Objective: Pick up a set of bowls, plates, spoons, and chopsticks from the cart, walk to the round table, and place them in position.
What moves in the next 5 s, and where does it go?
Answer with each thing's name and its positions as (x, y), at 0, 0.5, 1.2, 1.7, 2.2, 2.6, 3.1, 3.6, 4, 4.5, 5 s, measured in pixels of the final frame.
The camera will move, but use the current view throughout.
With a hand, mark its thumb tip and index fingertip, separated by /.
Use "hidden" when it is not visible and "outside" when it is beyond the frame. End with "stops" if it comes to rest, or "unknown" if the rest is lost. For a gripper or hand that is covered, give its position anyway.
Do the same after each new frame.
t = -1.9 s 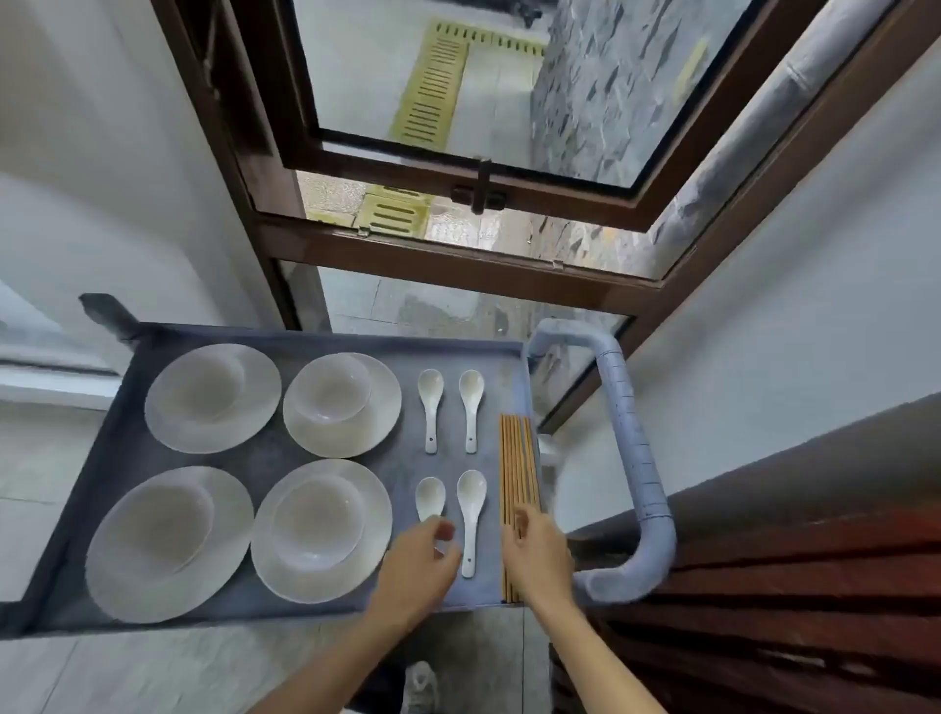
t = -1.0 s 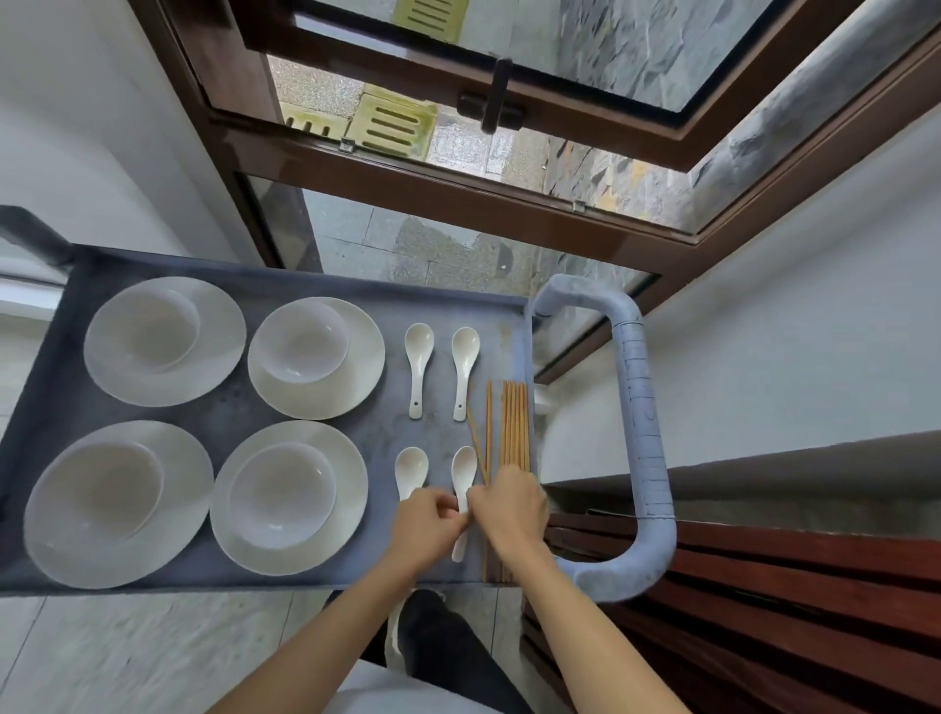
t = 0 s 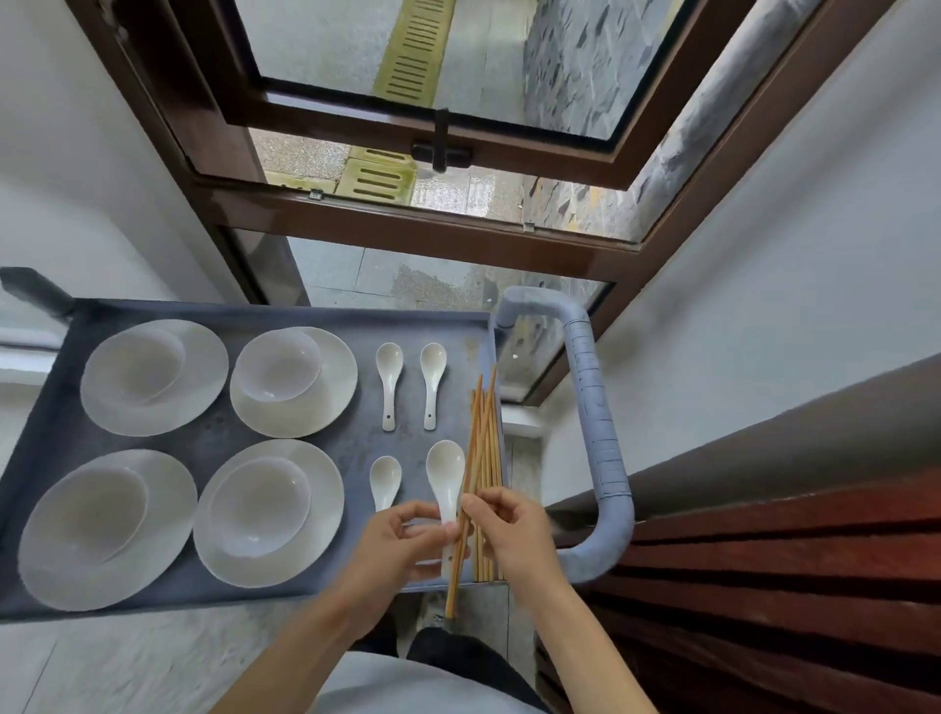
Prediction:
white plate with bowl: (266, 511) (266, 511) (266, 511) (266, 511) (264, 511) (254, 521) (145, 661) outside hidden hidden hidden
white ceramic spoon: (445, 489) (441, 492) (458, 492) (375, 447) (365, 470) (365, 469) (291, 509) outside hidden hidden hidden
pair of wooden chopsticks: (468, 498) (456, 504) (472, 504) (382, 472) (359, 478) (358, 480) (296, 539) outside hidden hidden hidden
left hand: (461, 528)/(458, 522) (460, 536)/(456, 533) (350, 540)/(365, 551) (181, 552)/(191, 557) (213, 540)/(198, 532) (199, 546)/(179, 539) outside outside unknown
right hand: (464, 499)/(458, 504) (449, 511)/(444, 514) (428, 475)/(405, 480) (329, 443)/(338, 464) (296, 480)/(336, 479) (285, 491)/(329, 481) (203, 600)/(230, 557) outside unknown

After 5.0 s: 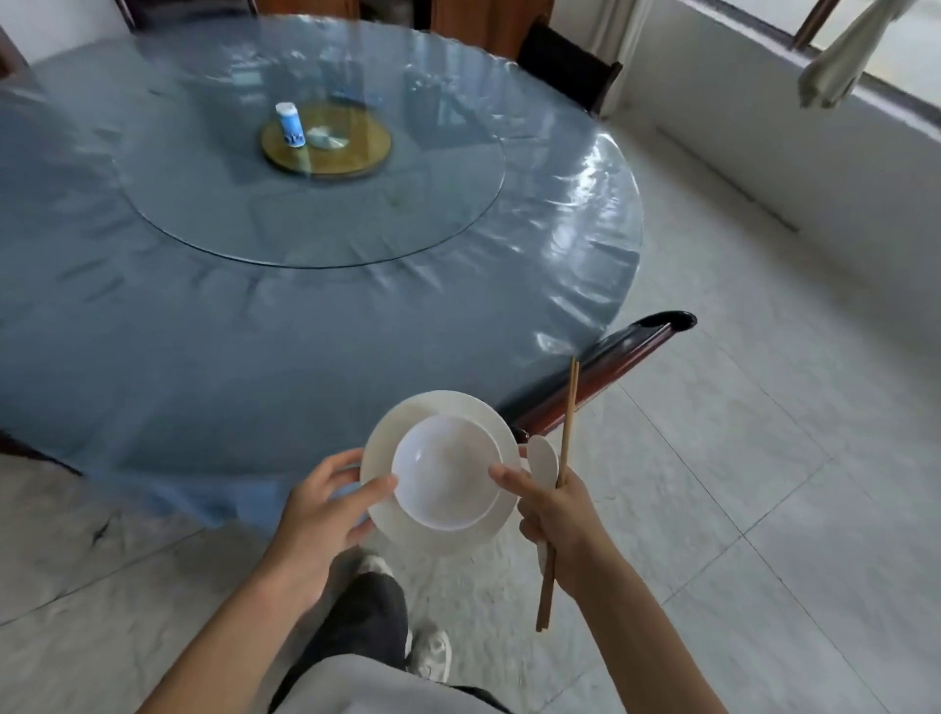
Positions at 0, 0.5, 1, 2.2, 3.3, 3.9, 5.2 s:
white plate with bowl: (441, 471) (472, 333) (491, 317) stops
white ceramic spoon: (543, 471) (537, 312) (536, 285) (584, 229) (533, 285) (518, 306) (514, 303)
pair of wooden chopsticks: (560, 493) (548, 314) (548, 282) (612, 210) (559, 265) (538, 291) (547, 279)
left hand: (393, 477)/(378, 454) (443, 329)/(428, 326) (473, 315)/(458, 315) (603, 249)/(604, 247) (554, 300)/(546, 303) (527, 318)/(513, 341) (502, 324)/(497, 332)
right hand: (493, 467)/(501, 455) (505, 318)/(510, 323) (512, 297)/(516, 306) (566, 230)/(552, 244) (544, 285)/(545, 291) (525, 308)/(530, 305) (536, 289)/(533, 293)

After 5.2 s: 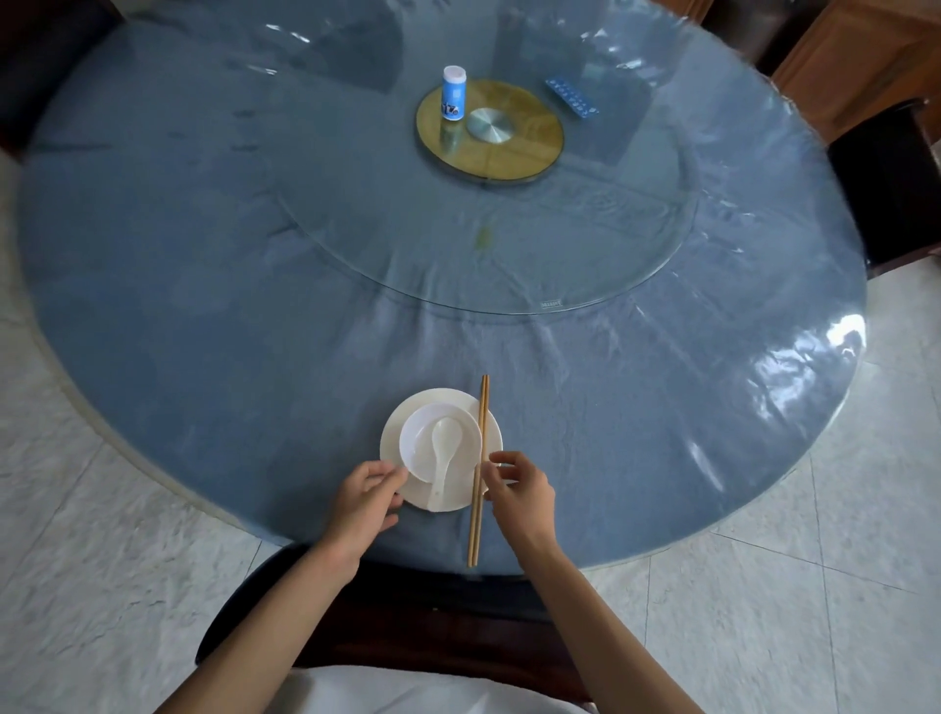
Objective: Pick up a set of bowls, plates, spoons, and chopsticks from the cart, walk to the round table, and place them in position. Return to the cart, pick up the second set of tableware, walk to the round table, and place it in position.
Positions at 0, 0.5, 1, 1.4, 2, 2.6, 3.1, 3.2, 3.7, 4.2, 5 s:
left hand: (401, 468)/(397, 469) (171, 603)/(98, 533) outside unknown
right hand: (488, 460)/(490, 459) (232, 554)/(245, 471) outside unknown

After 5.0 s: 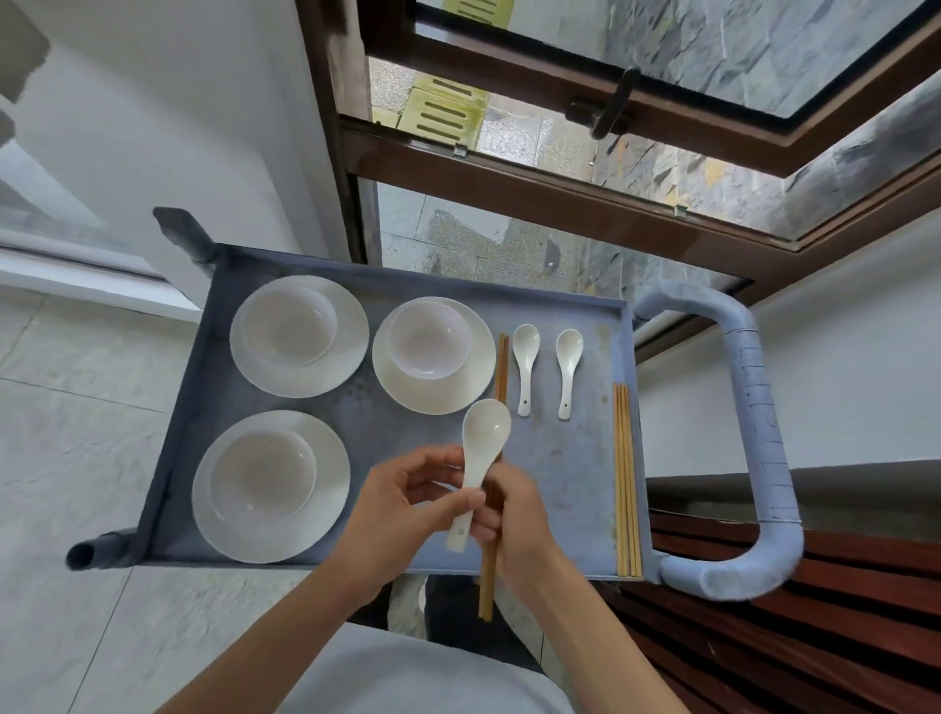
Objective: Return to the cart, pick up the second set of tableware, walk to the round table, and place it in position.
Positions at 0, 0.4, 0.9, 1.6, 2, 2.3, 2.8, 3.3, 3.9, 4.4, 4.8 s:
white plate with bowl: (269, 484) (269, 484) (271, 483) (262, 521) outside outside hidden hidden hidden hidden hidden
white ceramic spoon: (478, 459) (451, 473) (382, 451) (367, 461) (266, 667) outside hidden hidden hidden hidden hidden
pair of wooden chopsticks: (494, 478) (441, 474) (379, 465) (362, 475) (275, 696) outside hidden hidden hidden hidden hidden
left hand: (478, 494)/(476, 462) (413, 494)/(424, 479) (201, 497)/(204, 506) (200, 551)/(187, 537) outside outside unknown
right hand: (472, 464)/(436, 463) (416, 450)/(385, 465) (330, 448)/(348, 451) (301, 483)/(317, 461) outside/(191, 710) outside unknown

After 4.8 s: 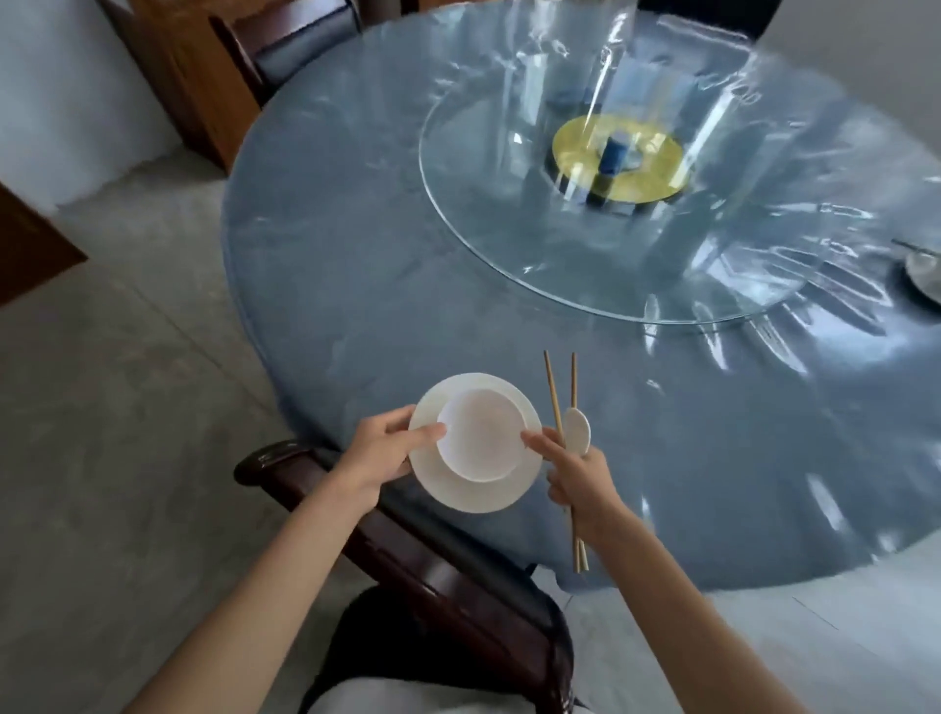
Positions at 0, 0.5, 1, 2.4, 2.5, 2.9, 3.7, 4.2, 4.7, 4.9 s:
white plate with bowl: (476, 442) (481, 405) stops
white ceramic spoon: (575, 439) (554, 428) (560, 429) (473, 389) (464, 387) (464, 398) (468, 402) stops
pair of wooden chopsticks: (570, 462) (546, 444) (557, 446) (528, 429) (524, 441) (505, 439) (509, 439) (514, 432) stops
left hand: (445, 432)/(443, 413) (458, 381)/(454, 374) (459, 364)/(460, 362) (469, 418)/(479, 413) (460, 416)/(468, 412) (462, 418)/(447, 413) (464, 416)/(444, 418) (458, 414)/(439, 387) (691, 576)/(742, 511) outside
right hand: (525, 436)/(530, 439) (516, 409)/(523, 424) (544, 413)/(530, 421) (514, 424)/(508, 419) (515, 434)/(514, 430) (498, 435)/(506, 437) (503, 433)/(516, 437) (527, 430)/(538, 436) (724, 606)/(798, 555) outside

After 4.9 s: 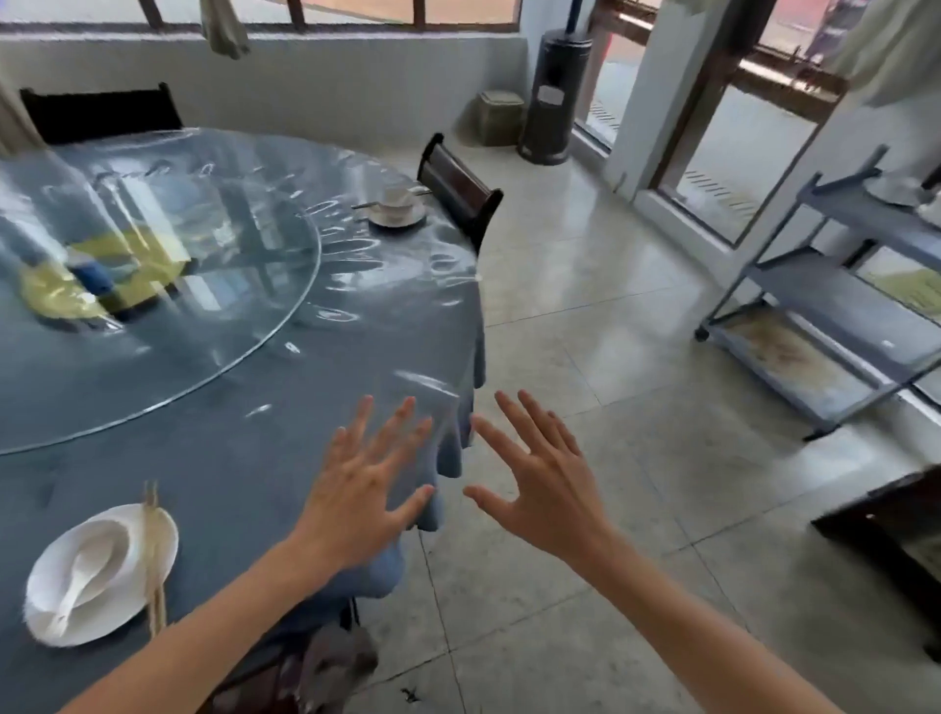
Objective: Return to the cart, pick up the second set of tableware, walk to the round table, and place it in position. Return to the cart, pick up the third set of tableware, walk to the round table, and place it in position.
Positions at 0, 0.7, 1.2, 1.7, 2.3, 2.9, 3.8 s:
left hand: (429, 490)/(425, 418) (785, 316)/(782, 270) (901, 229)/(906, 199) outside outside outside outside
right hand: (466, 491)/(476, 418) (827, 354)/(851, 316) outside outside outside outside outside

